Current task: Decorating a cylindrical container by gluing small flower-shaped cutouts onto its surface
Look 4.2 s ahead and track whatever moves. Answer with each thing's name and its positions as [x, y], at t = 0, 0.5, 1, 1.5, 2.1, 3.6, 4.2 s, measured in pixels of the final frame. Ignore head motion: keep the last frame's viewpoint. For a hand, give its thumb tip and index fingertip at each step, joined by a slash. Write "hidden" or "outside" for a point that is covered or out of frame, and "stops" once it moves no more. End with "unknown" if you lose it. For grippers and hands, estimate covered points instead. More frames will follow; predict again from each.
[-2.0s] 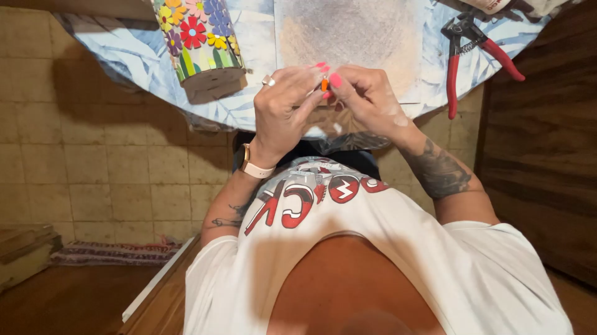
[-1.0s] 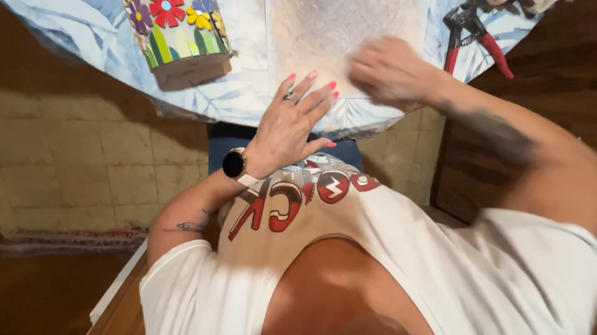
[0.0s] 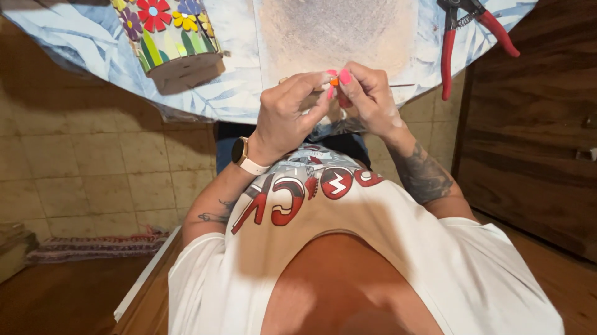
left hand: [329, 91]/[331, 79] [336, 89]/[341, 81] [332, 132]/[325, 87] [333, 134]/[324, 86] [331, 97]/[332, 69] [323, 133]/[311, 93] [319, 94]/[308, 67]
right hand: [339, 77]/[338, 102] [343, 77]/[344, 106] [343, 64]/[358, 73] [380, 72]/[387, 69] [340, 77]/[344, 95] [284, 26]/[290, 34] [331, 72]/[344, 91]

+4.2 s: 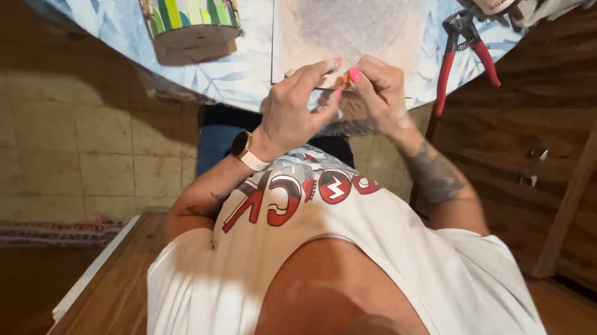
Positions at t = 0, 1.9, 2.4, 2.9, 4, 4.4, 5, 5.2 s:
small orange petal tile: [345, 79] hidden hidden hidden [337, 75] [353, 73] [360, 80] [362, 83]
left hand: [336, 93]/[332, 63] [325, 132]/[317, 87] [318, 129]/[314, 86] [320, 130]/[319, 83] [345, 84]/[338, 65] [348, 60]/[353, 65] [357, 95]/[377, 60] [341, 98]/[362, 61]

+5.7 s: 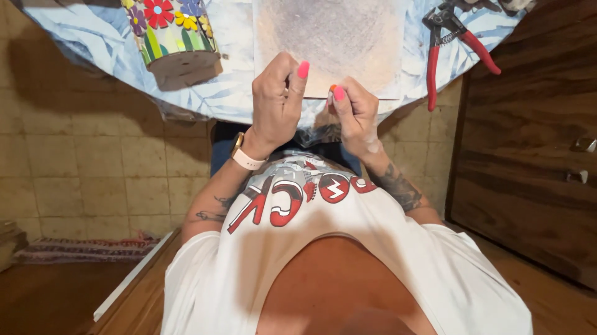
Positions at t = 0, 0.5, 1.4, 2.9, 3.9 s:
small orange petal tile: [332, 88] [333, 87] hidden [300, 79] [301, 82]
left hand: [301, 68]/[296, 86] [317, 73]/[286, 98] [330, 81]/[323, 94] [286, 85]/[295, 72] [294, 94]/[298, 77]
right hand: [337, 90]/[332, 107] [337, 89]/[328, 109] [335, 95]/[331, 106] [304, 92]/[297, 95] [307, 89]/[301, 99]

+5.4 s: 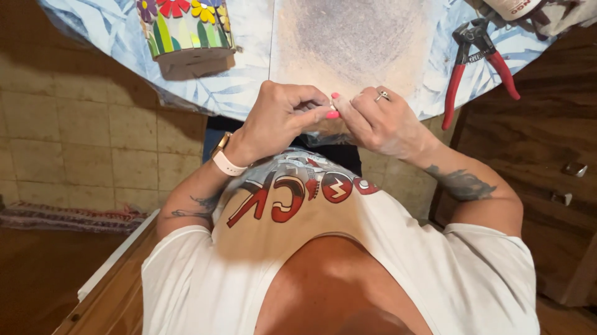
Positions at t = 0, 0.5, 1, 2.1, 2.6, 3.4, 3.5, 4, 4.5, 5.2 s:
small orange petal tile: [332, 106] [349, 100] [350, 100] [328, 126] [346, 134] outside outside outside outside outside
white glue bottle: [515, 7] hidden hidden [538, 109] [568, 35] outside stops
left hand: [332, 111]/[330, 108] [350, 107]/[342, 97] [352, 104]/[344, 94] [328, 116]/[317, 128] [347, 136]/[340, 127] outside outside outside outside outside

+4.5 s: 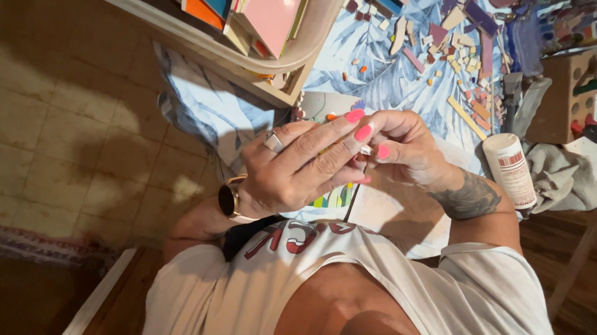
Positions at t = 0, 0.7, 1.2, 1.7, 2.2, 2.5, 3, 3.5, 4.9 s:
small orange petal tile: [367, 150] [343, 110] [329, 103] [329, 103] [331, 105] [330, 107] [331, 108] [332, 108] [334, 113]
left hand: [369, 173]/[363, 132] [301, 170]/[305, 111] [317, 178]/[315, 112] [322, 173]/[316, 105] [326, 172]/[322, 102] [326, 171]/[322, 103] [329, 172]/[324, 104] [329, 171]/[323, 105] [328, 173]/[327, 107]
right hand: [379, 152]/[362, 145] [354, 122]/[348, 98] [348, 115]/[334, 94] [352, 103]/[337, 93] [350, 107]/[338, 99] [350, 107]/[338, 102] [349, 108]/[337, 104] [355, 102]/[341, 96] [359, 113]/[341, 108]

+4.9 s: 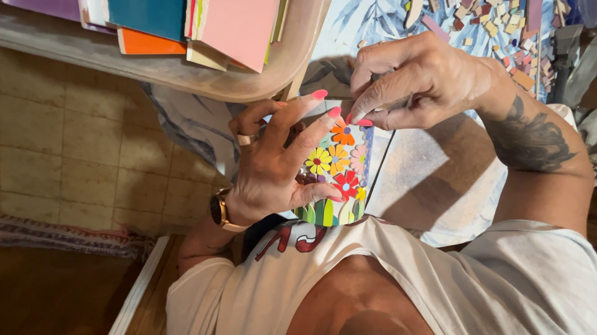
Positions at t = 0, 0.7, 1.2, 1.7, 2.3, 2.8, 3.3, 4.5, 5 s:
small orange petal tile: hidden hidden hidden [374, 52] [378, 61] [382, 69] [452, 272] hidden hidden
left hand: [338, 201]/[333, 117] [339, 198]/[331, 117] [340, 200]/[331, 109] [330, 201]/[314, 117] [299, 212]/[283, 139] [295, 258]/[274, 187] [429, 298]/[452, 301] [427, 267]/[437, 244] [393, 257]/[412, 225]
right hand: [371, 122]/[349, 117] [380, 135]/[345, 121] [378, 130]/[349, 121] [410, 39]/[404, 35] [382, 47]/[379, 41] [393, 70]/[397, 77] [474, 287]/[469, 276] [455, 232]/[458, 231] [405, 141]/[412, 138]

